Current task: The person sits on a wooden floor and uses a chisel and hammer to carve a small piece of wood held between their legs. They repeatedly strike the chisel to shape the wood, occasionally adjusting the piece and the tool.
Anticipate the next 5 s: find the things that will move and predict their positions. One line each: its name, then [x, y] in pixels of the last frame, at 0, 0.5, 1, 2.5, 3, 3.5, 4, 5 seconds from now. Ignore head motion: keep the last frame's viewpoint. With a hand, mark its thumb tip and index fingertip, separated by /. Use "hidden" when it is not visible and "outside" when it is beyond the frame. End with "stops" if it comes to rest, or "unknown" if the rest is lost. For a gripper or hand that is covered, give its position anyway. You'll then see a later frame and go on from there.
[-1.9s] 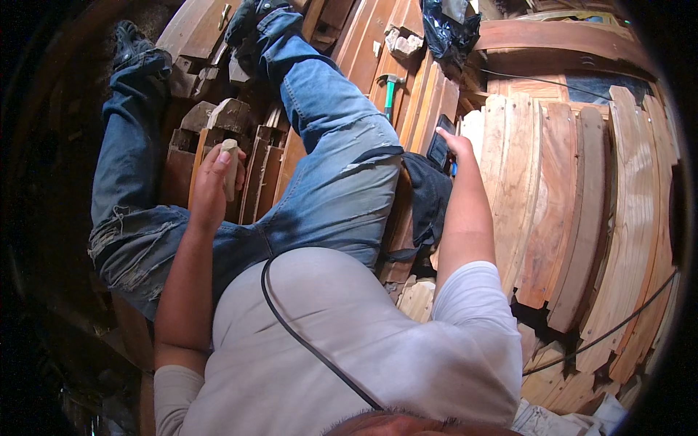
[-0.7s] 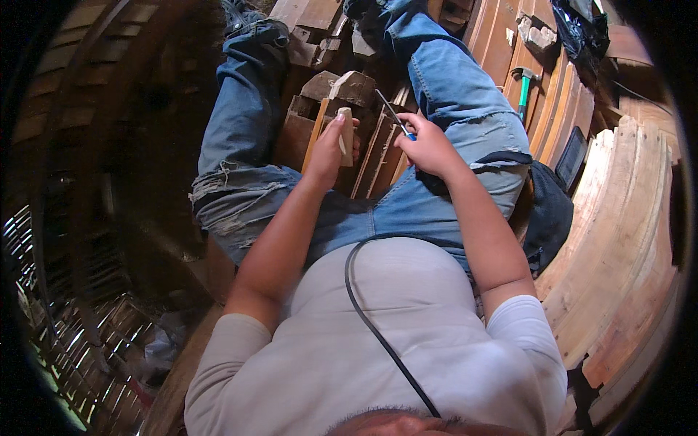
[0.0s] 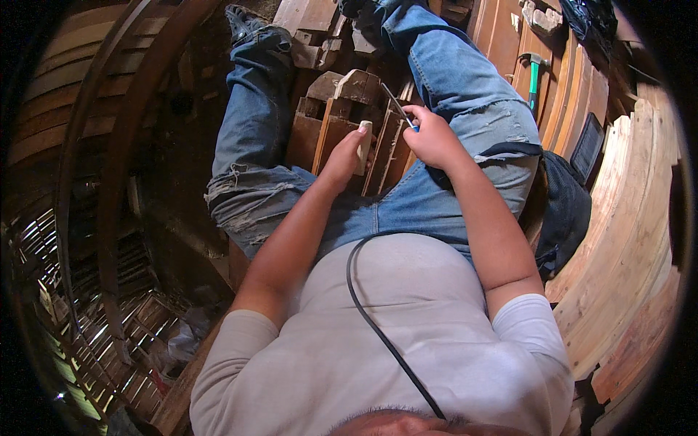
blue-handled chisel: [408, 119] [407, 119] [412, 120] [411, 121] [413, 131] [411, 106] [334, 58] [320, 66]
small pale piece of wood: [363, 146] [358, 129] [351, 123] [346, 132] [333, 113] [326, 106] [335, 112] [341, 109]
left hand: [364, 129]/[374, 137] [360, 136]/[363, 120] [350, 116]/[359, 116] [333, 111]/[355, 121] [330, 114]/[339, 111] [330, 111]/[321, 102] [343, 116]/[337, 105] [342, 116]/[339, 102]
right hand: [409, 130]/[407, 111] [410, 129]/[405, 110] [415, 125]/[409, 116] [413, 130]/[409, 116] [409, 120]/[399, 113] [400, 104]/[400, 108] [332, 74]/[341, 64] [322, 82]/[330, 72]

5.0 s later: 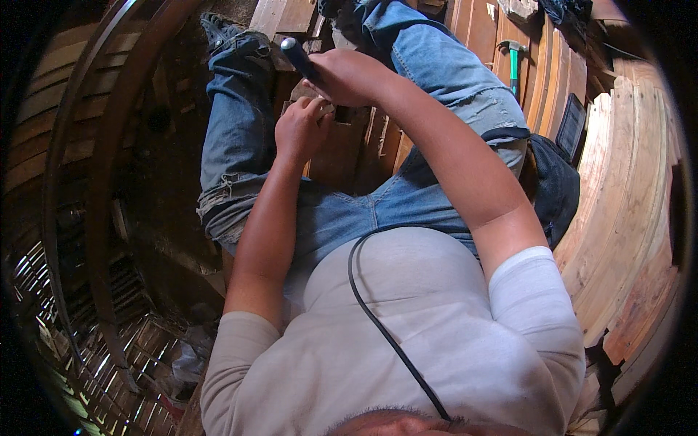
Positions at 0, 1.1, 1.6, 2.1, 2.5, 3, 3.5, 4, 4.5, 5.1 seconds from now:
blue-handled chisel: [304, 68] [322, 68] [313, 72] [315, 70] [303, 75] [302, 76] [299, 84] [303, 79] [310, 79] [311, 83]
left hand: [328, 116]/[324, 103] [326, 113]/[318, 105] [322, 114]/[320, 97] [326, 113]/[315, 101] [321, 111]/[313, 96] [316, 110]/[303, 100] [320, 117]/[307, 98] [307, 120]/[301, 107] [317, 117]/[309, 108] [316, 118]/[305, 102]
right hand: [308, 84]/[315, 72] [325, 84]/[330, 76] [321, 87]/[322, 76] [321, 89]/[323, 80] [317, 92]/[317, 84] [314, 93]/[315, 86] [315, 97]/[315, 93] [319, 102]/[316, 88] stops

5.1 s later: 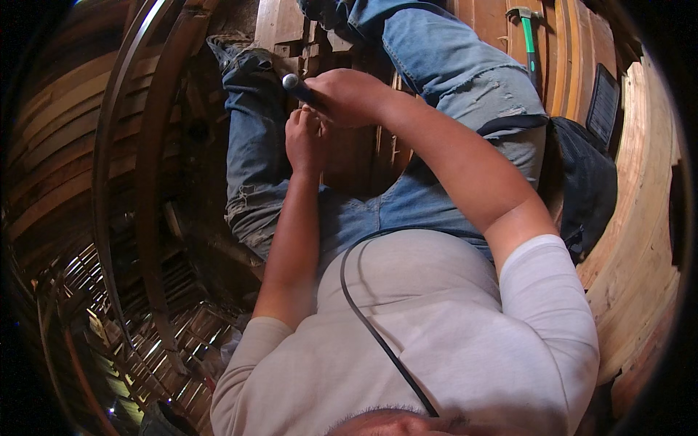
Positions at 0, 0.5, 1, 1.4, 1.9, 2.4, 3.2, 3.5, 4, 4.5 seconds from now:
blue-handled chisel: [303, 94] [300, 94] [301, 94] [302, 94] [301, 93] [299, 96] [299, 99] [298, 103] [295, 103] [292, 104]

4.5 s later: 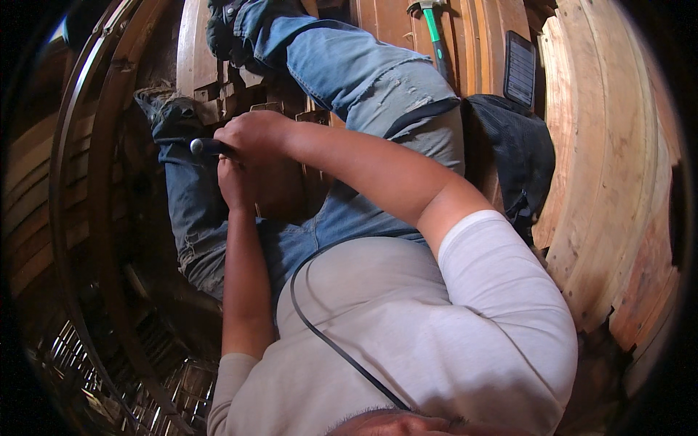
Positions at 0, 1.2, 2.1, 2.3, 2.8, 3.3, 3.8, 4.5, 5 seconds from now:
blue-handled chisel: [215, 148] [210, 146] [221, 132] [221, 134] [229, 128] [231, 118] stops
green-handled claw hammer: [434, 32] [434, 32] [433, 29] [440, 30] outside [201, 91] [178, 124] [184, 136] [170, 137]
left hand: [248, 156]/[239, 148] [247, 152]/[237, 146] [250, 145]/[243, 150] [250, 145]/[243, 151] [254, 144]/[248, 146] [254, 140]/[249, 137] stops
right hand: [232, 154]/[229, 143] [212, 160]/[223, 141] [428, 46]/[443, 45] [434, 58]/[449, 54] [433, 27]/[446, 29] [258, 104]/[267, 86] [225, 144]/[225, 121] [218, 130]/[222, 109] [214, 144]/[217, 120]

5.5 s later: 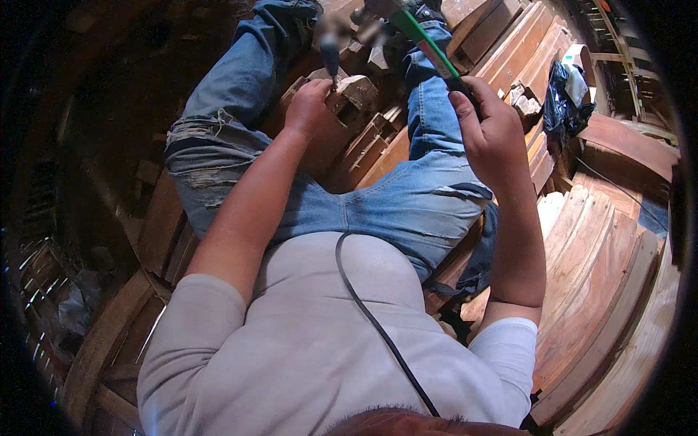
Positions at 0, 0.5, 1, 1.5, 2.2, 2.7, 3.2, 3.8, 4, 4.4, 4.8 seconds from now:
blue-handled chisel: [332, 63] [351, 65] [352, 78] [356, 70] [356, 64] [354, 65] [353, 65] [351, 72] [352, 78] [333, 68] [353, 72]
green-handled claw hammer: [426, 47] [413, 51] [419, 51] [425, 66] [458, 50] [458, 56] [450, 58] [439, 66] [444, 61] [413, 82] [425, 78]
right hand: [456, 93]/[457, 86] [453, 95]/[454, 86] [457, 88]/[458, 85] [464, 109]/[468, 100] [463, 103]/[464, 97] [463, 108]/[464, 100] [463, 112]/[464, 101] [455, 117]/[457, 108] [455, 113]/[456, 104] [449, 121]/[452, 113] [451, 124]/[455, 116]

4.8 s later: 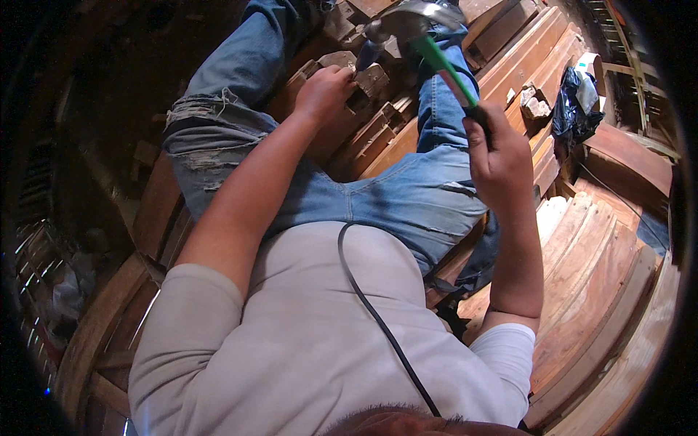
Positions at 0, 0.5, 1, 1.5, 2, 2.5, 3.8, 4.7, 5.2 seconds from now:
blue-handled chisel: [364, 59] [374, 60] [374, 60] [371, 65] [364, 76] [380, 67] [458, 104] [390, 65] [385, 60]
green-handled claw hammer: [444, 70] [480, 52] [482, 62] [494, 76] [410, 68] [401, 31] [549, 107] [439, 49] [432, 42]
small pale piece of wood: hidden [355, 71] [355, 70] [356, 69] [353, 73] [347, 76] [341, 88] stops
right hand: [468, 120]/[471, 112] [485, 107]/[484, 101] [479, 119]/[480, 109] [478, 128]/[481, 118] [415, 120]/[432, 116] [375, 73]/[392, 62] [458, 110]/[477, 97] [385, 67]/[404, 59] [376, 64]/[395, 56]

